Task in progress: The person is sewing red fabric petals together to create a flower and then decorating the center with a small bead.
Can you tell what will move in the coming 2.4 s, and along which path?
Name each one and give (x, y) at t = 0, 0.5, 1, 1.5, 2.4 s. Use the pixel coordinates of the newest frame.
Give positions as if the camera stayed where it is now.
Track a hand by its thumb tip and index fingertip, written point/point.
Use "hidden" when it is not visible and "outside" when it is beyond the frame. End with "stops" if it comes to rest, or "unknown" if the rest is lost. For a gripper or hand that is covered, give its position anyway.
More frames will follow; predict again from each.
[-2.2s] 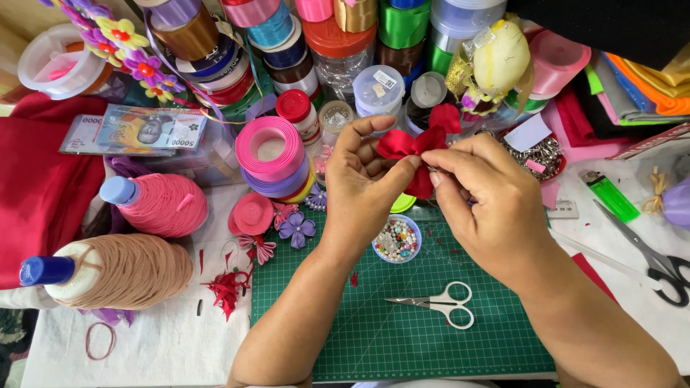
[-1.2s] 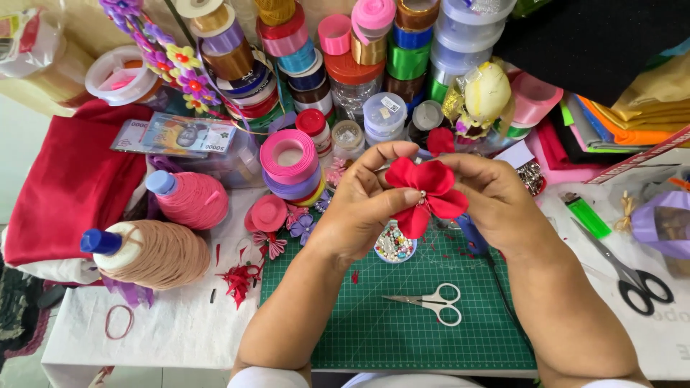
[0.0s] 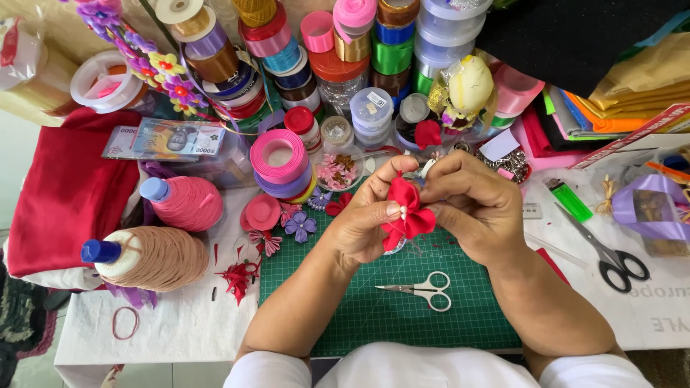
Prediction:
red fabric flower: (406, 212) (411, 210) (414, 187) (415, 184) (404, 206)
left hand: (401, 215)/(413, 170) (406, 209)/(414, 170) (412, 191)/(392, 153) (416, 191)/(393, 151) (400, 204)/(404, 162)
right hand: (425, 206)/(422, 195) (428, 190)/(424, 188) (422, 207)/(426, 193) (421, 205)/(425, 200) (426, 202)/(424, 190)

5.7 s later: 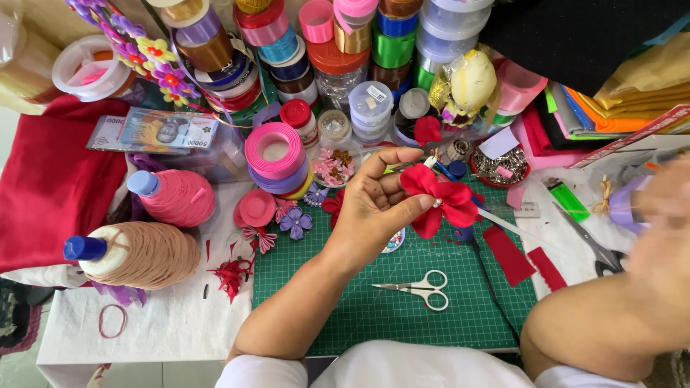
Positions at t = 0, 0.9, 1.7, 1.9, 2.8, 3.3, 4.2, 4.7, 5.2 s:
red fabric flower: (437, 202) (419, 195) (372, 241) (371, 222) (393, 222) (393, 226) (367, 192) (334, 191) (391, 179)
sewing needle with thread: hidden hidden hidden hidden (413, 218) (417, 219) hidden hidden (441, 186)
left hand: (430, 203)/(416, 158) (415, 196)/(403, 151) (370, 244)/(399, 182) (370, 221)/(391, 171) (389, 220)/(415, 174) (392, 224)/(416, 174) (362, 192)/(376, 144) (330, 187)/(343, 139) (401, 188)/(385, 133)
right hand: (653, 175)/(622, 161) (542, 153)/(523, 148) unknown

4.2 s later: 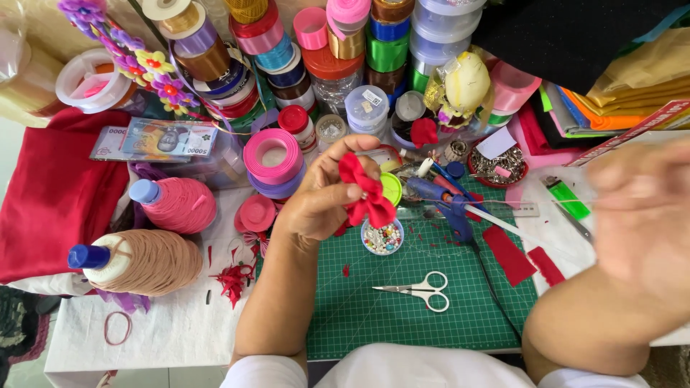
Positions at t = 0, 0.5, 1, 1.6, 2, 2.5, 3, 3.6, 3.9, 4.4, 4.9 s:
red fabric flower: (365, 192) (332, 191) (389, 178) (419, 186) (415, 184) (420, 178) (420, 178) (405, 176) (401, 181) (394, 185) (390, 183)
left hand: (360, 192)/(373, 145) (328, 188)/(340, 140) (398, 187)/(382, 133) (414, 189)/(395, 141) (413, 188)/(389, 138) (411, 186)/(391, 142) (413, 186)/(390, 143) (408, 181)/(390, 139) (403, 182)/(395, 160) (395, 183)/(387, 153) (391, 183)/(395, 153)

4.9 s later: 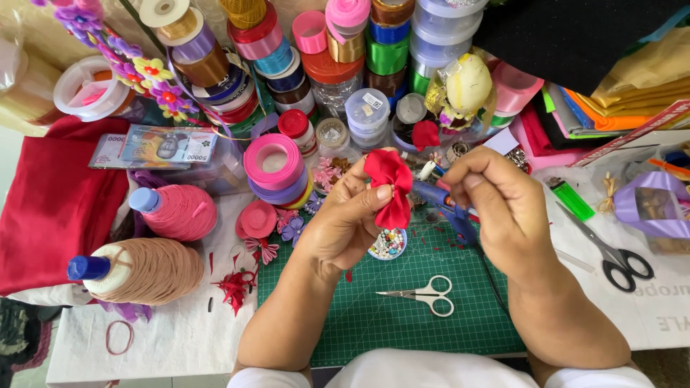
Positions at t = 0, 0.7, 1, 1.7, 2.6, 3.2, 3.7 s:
red fabric flower: (390, 189) (392, 193) (393, 194) (402, 193) (413, 198) stops
left hand: (390, 189)/(394, 158) (393, 195)/(404, 158) (393, 196)/(403, 159) (399, 197)/(378, 175) (403, 203)/(382, 169) (406, 205)/(387, 171) (404, 198)/(380, 170)
right hand: (467, 174)/(443, 178) (427, 204)/(422, 194) (426, 205)/(422, 193) (427, 192)/(422, 185) (425, 194)/(422, 188) (424, 194)/(427, 185) (449, 189)/(456, 170)

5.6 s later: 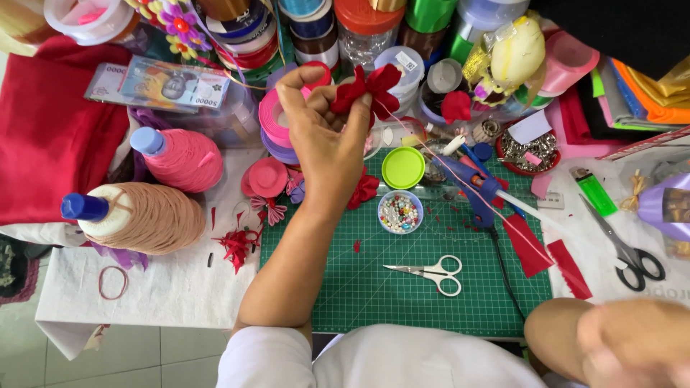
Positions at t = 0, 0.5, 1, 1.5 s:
red fabric flower: (367, 92) (347, 141) (366, 167) (375, 163)
sewing needle with thread: hidden (421, 171) (403, 205) hidden
left hand: (365, 97)/(323, 81) (342, 146)/(307, 96) (349, 180)/(353, 120) (363, 176)/(368, 115)
right hand: (638, 347)/(633, 367) (441, 167)/(425, 166) (413, 200)/(410, 206) (404, 202)/(420, 210)

